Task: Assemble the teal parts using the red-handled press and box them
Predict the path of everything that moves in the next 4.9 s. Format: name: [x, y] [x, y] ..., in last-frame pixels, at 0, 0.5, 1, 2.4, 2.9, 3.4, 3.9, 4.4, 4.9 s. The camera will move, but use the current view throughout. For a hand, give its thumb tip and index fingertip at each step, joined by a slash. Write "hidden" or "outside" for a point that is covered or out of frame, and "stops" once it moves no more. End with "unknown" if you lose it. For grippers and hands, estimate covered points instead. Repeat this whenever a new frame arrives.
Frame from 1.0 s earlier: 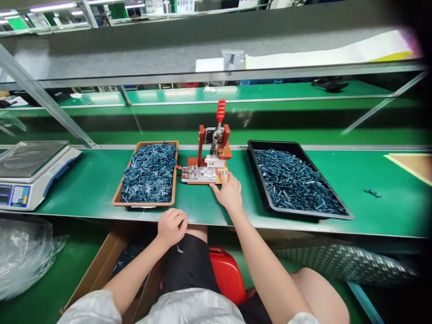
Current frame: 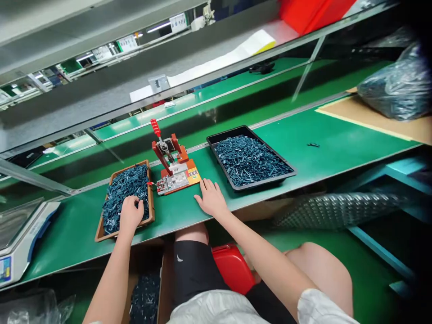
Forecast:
red-handled toggle press: [172, 167] [172, 167] [172, 167] [177, 174] stops
flat teal plastic part: hidden hidden hidden hidden hidden hidden [131, 199] [135, 202] [177, 199]
thin teal plastic pin: hidden hidden hidden hidden hidden hidden hidden [238, 178] [197, 200]
left hand: [140, 201]/[139, 202] [140, 205]/[138, 208] [139, 202]/[140, 202] [139, 202]/[140, 200] [140, 202]/[141, 200] [136, 202]/[138, 200] [132, 203]/[134, 195] [138, 201]/[136, 197] [175, 201]/[178, 200]
right hand: [196, 196]/[201, 181] [174, 190]/[174, 178] [178, 189]/[175, 179] [185, 203]/[183, 190] [177, 209]/[179, 188] [182, 211]/[179, 195] [238, 178]/[232, 176] [238, 177]/[239, 178] [202, 198]/[199, 201]

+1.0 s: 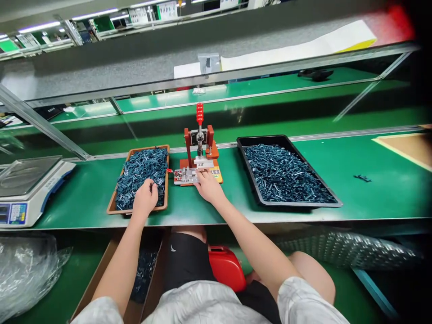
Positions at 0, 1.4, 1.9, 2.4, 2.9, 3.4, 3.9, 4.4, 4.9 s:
red-handled toggle press: [199, 157] [205, 168] stops
flat teal plastic part: hidden hidden hidden hidden [150, 181] [153, 185] [196, 194] [200, 193] [203, 191]
thin teal plastic pin: hidden hidden hidden hidden hidden [267, 188] [219, 201] [224, 194] [219, 187]
left hand: [155, 186]/[156, 185] [156, 186]/[156, 183] [157, 186]/[157, 184] [153, 185]/[154, 183] [150, 185]/[153, 177] [156, 185]/[155, 180] [195, 195]/[197, 195] [203, 188]/[204, 188] [205, 191]/[205, 190]
right hand: [195, 182]/[195, 171] [201, 199]/[201, 185] [191, 201]/[197, 181] [196, 206]/[197, 189] [268, 189]/[261, 185] [266, 187]/[267, 189] [225, 200]/[220, 202] [227, 196]/[223, 195] [218, 187]/[218, 188]

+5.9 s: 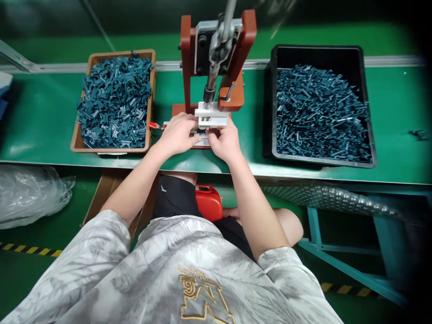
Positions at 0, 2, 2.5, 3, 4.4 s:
red-handled toggle press: [211, 92] [251, 97] [228, 86] [203, 97] [203, 97]
flat teal plastic part: [200, 131] hidden hidden hidden [184, 193]
left hand: [200, 139]/[200, 131] [293, 73]/[274, 56] outside [180, 124]/[184, 121] [186, 195]/[193, 187]
right hand: [206, 130]/[203, 124] [211, 130]/[204, 123] [208, 129]/[203, 122] [205, 132]/[198, 123] [192, 196]/[184, 195]

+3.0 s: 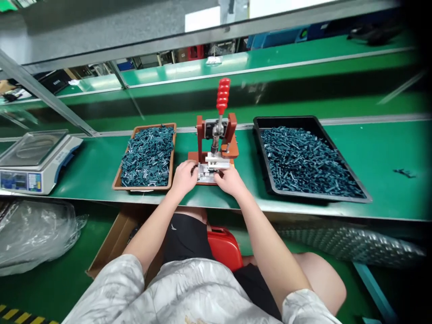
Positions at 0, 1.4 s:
left hand: [196, 167]/[199, 165] [203, 230]/[208, 223]
right hand: [216, 173]/[210, 166] [207, 230]/[200, 229]

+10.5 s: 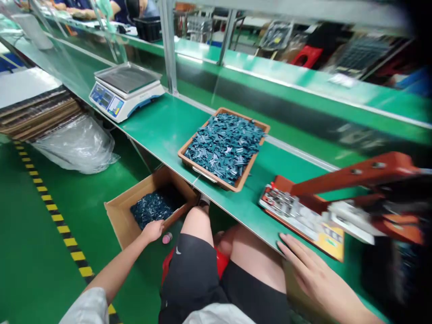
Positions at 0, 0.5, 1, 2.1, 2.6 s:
open cardboard box of teal parts: [150, 209] [146, 215] [161, 203] stops
left hand: [164, 227]/[165, 227] [165, 224]/[168, 222] [164, 216]/[167, 209] [246, 194]/[255, 187] [245, 213]/[254, 202]
right hand: [299, 262]/[278, 245] [297, 260]/[274, 238] [297, 261]/[273, 239] outside/[414, 294] outside

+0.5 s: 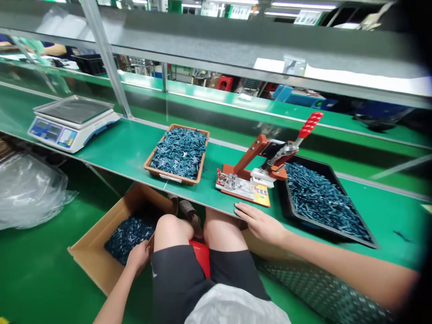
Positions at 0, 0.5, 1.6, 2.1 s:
open cardboard box of teal parts: [125, 239] [139, 220] stops
left hand: [149, 245]/[151, 243] [146, 236]/[147, 229] [207, 186]/[213, 179] [210, 200]/[214, 190]
right hand: [252, 221]/[234, 211] [252, 222]/[234, 213] [312, 210]/[306, 213] [325, 204]/[321, 208]

